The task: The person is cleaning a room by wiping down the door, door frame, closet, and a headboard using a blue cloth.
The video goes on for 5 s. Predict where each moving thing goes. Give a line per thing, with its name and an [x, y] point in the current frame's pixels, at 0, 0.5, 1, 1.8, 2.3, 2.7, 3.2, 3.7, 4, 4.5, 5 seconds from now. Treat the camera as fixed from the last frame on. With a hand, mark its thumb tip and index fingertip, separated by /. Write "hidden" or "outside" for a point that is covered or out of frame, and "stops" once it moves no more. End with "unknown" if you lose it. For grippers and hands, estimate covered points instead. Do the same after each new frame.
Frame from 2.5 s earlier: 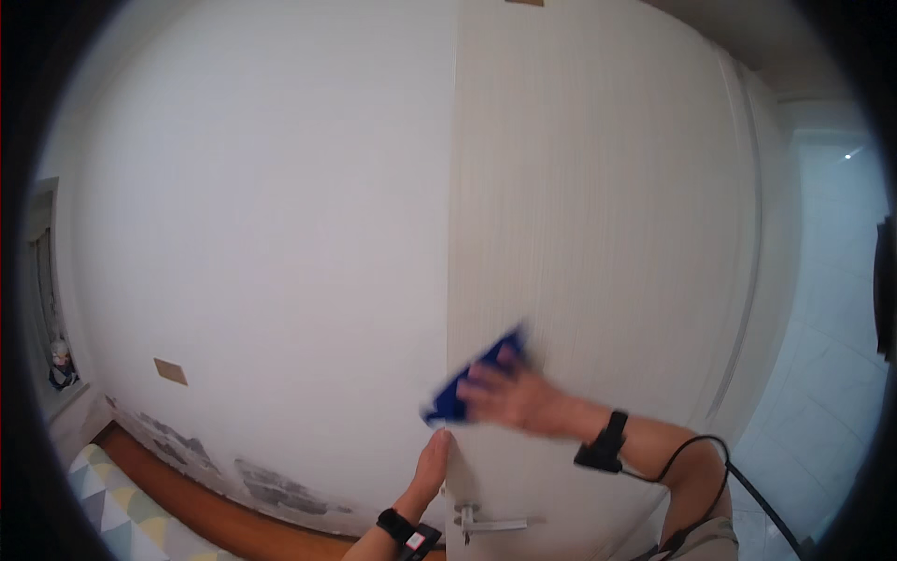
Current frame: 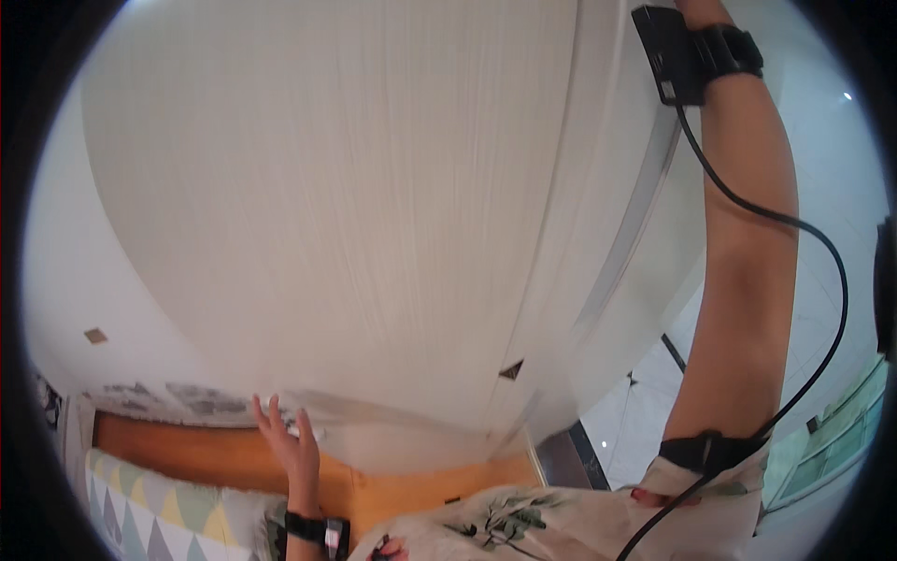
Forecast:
blue cloth: hidden [541, 365] [742, 96] [531, 288] [368, 217] [422, 411] [413, 421] [318, 413] [441, 430] [438, 443] [369, 453]
left hand: [300, 411]/[277, 393] [359, 470]/[345, 458] [352, 514]/[342, 509] outside outside outside [528, 541]/[527, 547] [547, 541]/[546, 547] [560, 542]/[559, 549] [553, 543]/[552, 550] [554, 548]/[552, 555]

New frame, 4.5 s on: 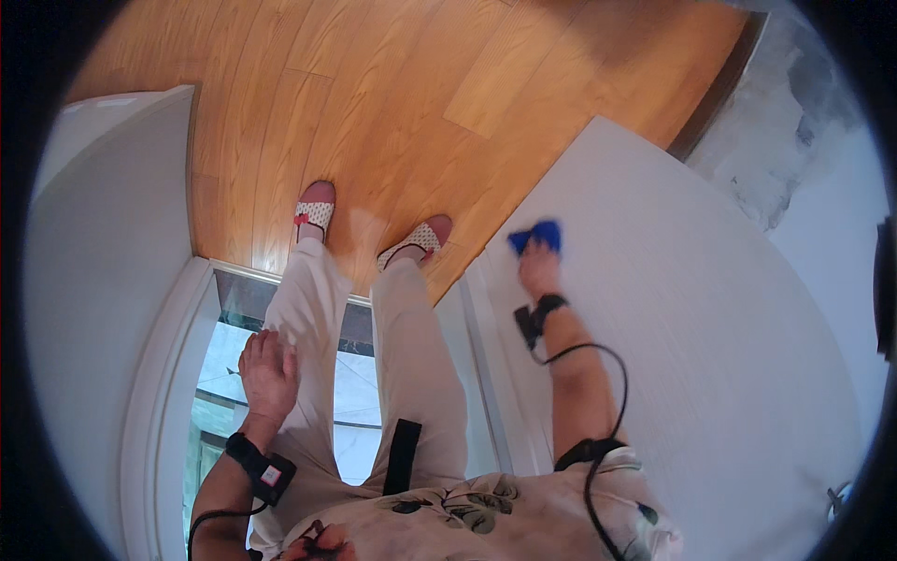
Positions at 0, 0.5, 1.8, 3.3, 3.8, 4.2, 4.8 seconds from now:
blue cloth: [535, 237] [601, 140] [622, 557] outside outside hidden outside
left hand: [284, 353]/[271, 335] [276, 369]/[261, 349] [121, 519]/outside unknown
right hand: [524, 250]/[532, 238] [568, 158]/[573, 149] [600, 555]/[608, 549] outside outside unknown

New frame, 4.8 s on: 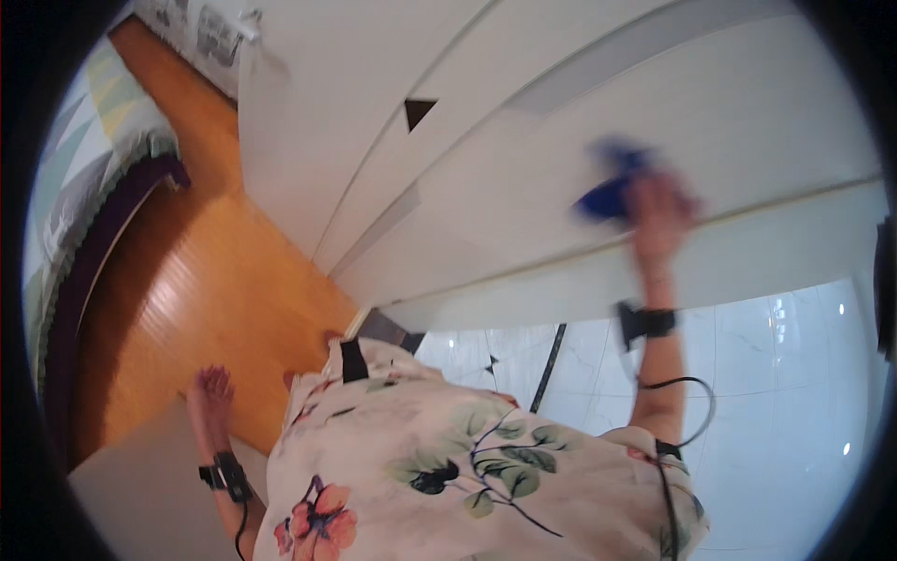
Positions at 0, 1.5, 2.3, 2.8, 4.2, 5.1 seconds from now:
blue cloth: [619, 185] [408, 289] [423, 301] [337, 450] outside hidden
left hand: [198, 370]/[207, 368] [424, 460]/[385, 474] [401, 449]/[373, 462] [338, 474]/[319, 465] unknown
right hand: [637, 198]/[642, 176] [411, 298]/[398, 289] [416, 316]/[415, 312] [328, 439]/[314, 450] unknown

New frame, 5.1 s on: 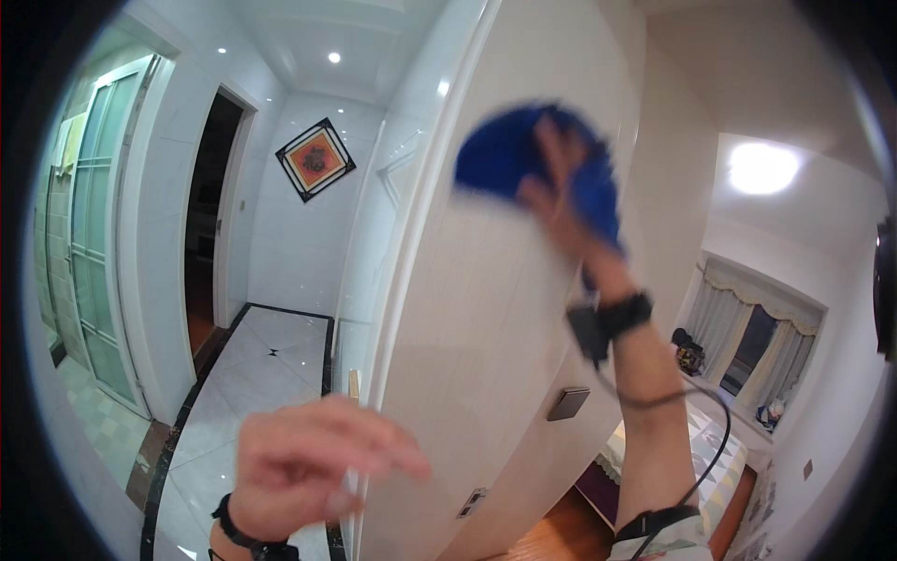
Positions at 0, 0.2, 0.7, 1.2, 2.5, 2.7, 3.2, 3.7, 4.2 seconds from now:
blue cloth: [544, 171] [530, 192] [647, 63] [456, 474] [491, 175] [428, 349] [380, 525] [383, 527] [389, 541]
left hand: [362, 494]/[385, 466] outside [339, 410]/[329, 371] [308, 402]/[320, 391] outside outside outside outside outside
right hand: [527, 179]/[547, 126] [460, 239]/[439, 186] [597, 46]/[604, 26] [448, 486]/[439, 466] [451, 206]/[440, 156] [405, 368]/[392, 322] [377, 521]/[380, 515] [373, 528]/[376, 525] [385, 547]/[382, 536]

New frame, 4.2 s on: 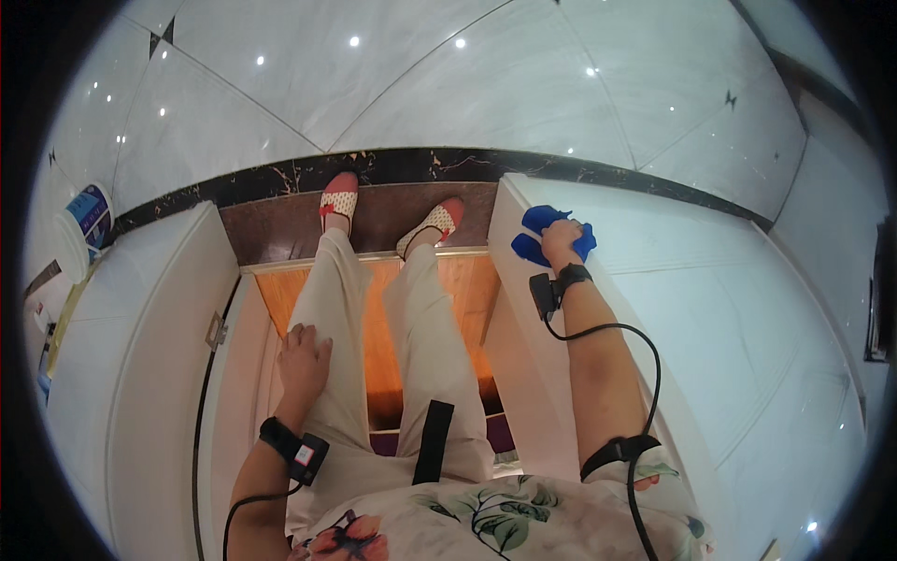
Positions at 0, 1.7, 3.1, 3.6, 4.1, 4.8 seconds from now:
blue cloth: [552, 236] [487, 261] [257, 452] outside hidden hidden
left hand: [326, 340]/[313, 328] [303, 291]/[291, 278] [231, 514]/[228, 493] [220, 536]/[210, 525] outside outside
right hand: [544, 226]/[561, 230] [494, 284]/[487, 272] [259, 385]/[258, 384] unknown

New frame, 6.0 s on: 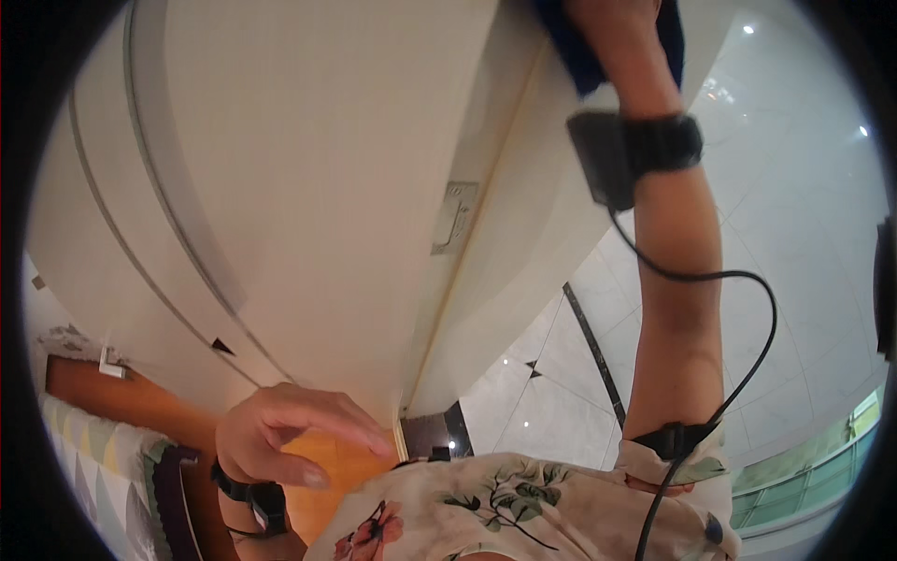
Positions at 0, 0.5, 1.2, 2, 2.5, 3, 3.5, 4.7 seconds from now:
blue cloth: [605, 35] [486, 281] [437, 351] [480, 351] [406, 355] [411, 389] [432, 405] [442, 386]
left hand: [331, 479]/[370, 440] [288, 408]/[316, 371] outside/[431, 548] [552, 554]/[530, 544] [559, 471]/[553, 467] [578, 416]/[576, 426] [612, 414]/[611, 424] [604, 408]/[602, 419]
right hand: outside [486, 293]/[465, 290] [453, 353]/[433, 355] [493, 355]/[475, 358] [413, 357]/[399, 359] [417, 391]/[400, 394] [439, 404]/[431, 401] [456, 378]/[448, 384]

